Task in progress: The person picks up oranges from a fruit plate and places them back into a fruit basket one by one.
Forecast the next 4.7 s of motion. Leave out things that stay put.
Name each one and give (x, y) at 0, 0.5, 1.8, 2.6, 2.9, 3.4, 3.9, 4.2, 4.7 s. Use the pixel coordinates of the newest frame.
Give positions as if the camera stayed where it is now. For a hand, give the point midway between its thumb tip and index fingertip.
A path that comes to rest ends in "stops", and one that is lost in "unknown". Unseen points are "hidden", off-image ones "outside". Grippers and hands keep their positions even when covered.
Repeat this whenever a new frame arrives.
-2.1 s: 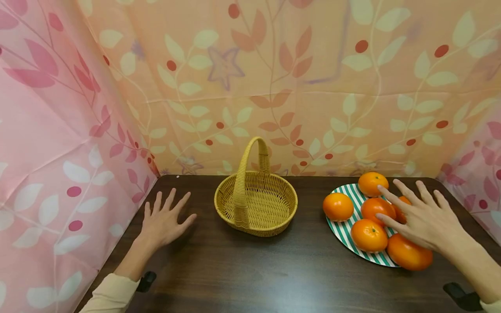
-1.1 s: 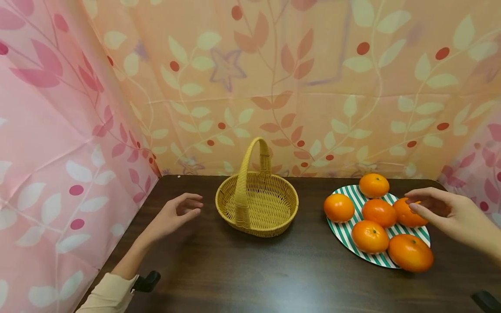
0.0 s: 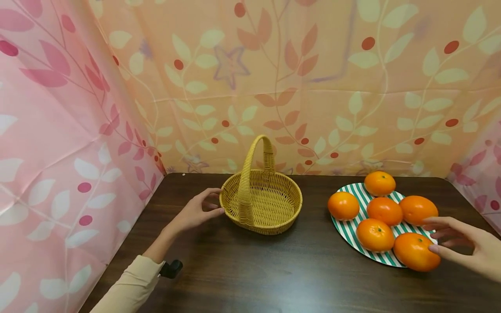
orange: (416, 252) (416, 252) (411, 218) (366, 199) (352, 196) (322, 188) (293, 191) (284, 196) (281, 200)
right hand: (428, 234) (426, 245) (420, 217) (374, 198) (359, 194) (327, 187) (297, 189) (286, 195) (283, 199)

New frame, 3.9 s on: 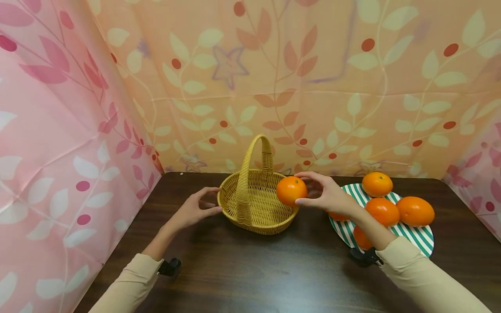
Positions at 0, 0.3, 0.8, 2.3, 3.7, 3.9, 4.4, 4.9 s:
orange: (291, 191) (282, 196) (280, 200) (281, 205) stops
right hand: (295, 189) (285, 195) (281, 199) (358, 193) (382, 230) (379, 232) (375, 239) (374, 236)

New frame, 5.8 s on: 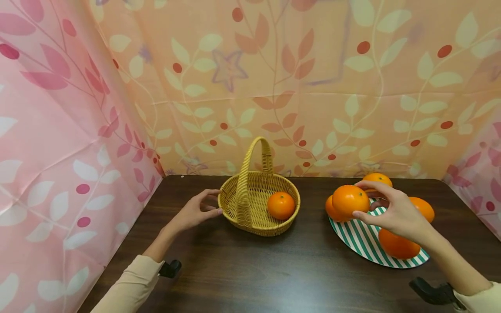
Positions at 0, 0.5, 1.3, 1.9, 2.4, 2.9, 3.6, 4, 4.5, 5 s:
orange: (351, 201) (324, 196) (276, 203) (269, 209) (257, 214) stops
right hand: (355, 202) (329, 195) (280, 203) (272, 210) (289, 206) (319, 200) (374, 201) (394, 208) (402, 217) (395, 222)

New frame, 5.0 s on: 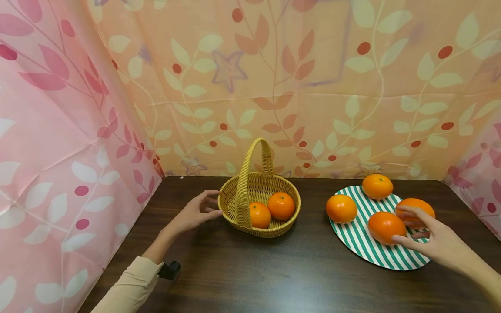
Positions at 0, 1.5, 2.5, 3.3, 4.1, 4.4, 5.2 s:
orange: (387, 228) (366, 204) (312, 185) (283, 179) (275, 180) (237, 203) (237, 203)
right hand: (396, 223) (371, 203) (318, 182) (285, 176) (289, 176) (305, 179) (352, 183)

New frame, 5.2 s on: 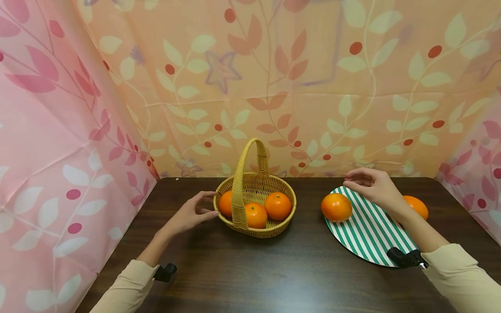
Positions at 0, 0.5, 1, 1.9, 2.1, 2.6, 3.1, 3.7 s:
orange: (337, 207) (337, 207) (337, 207) (335, 204) (332, 199) (317, 185) (304, 180) (288, 178)
right hand: (346, 182) (355, 188) (349, 194) (338, 203) (336, 197) (322, 184) (308, 179) (292, 177)

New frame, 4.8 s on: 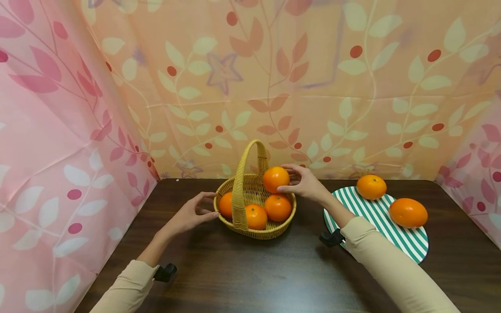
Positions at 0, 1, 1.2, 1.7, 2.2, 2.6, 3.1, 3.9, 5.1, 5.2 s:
orange: (408, 213) (408, 213) (408, 213) (408, 213) (408, 213) (408, 213) (408, 213) (408, 213) (405, 205) (403, 203)

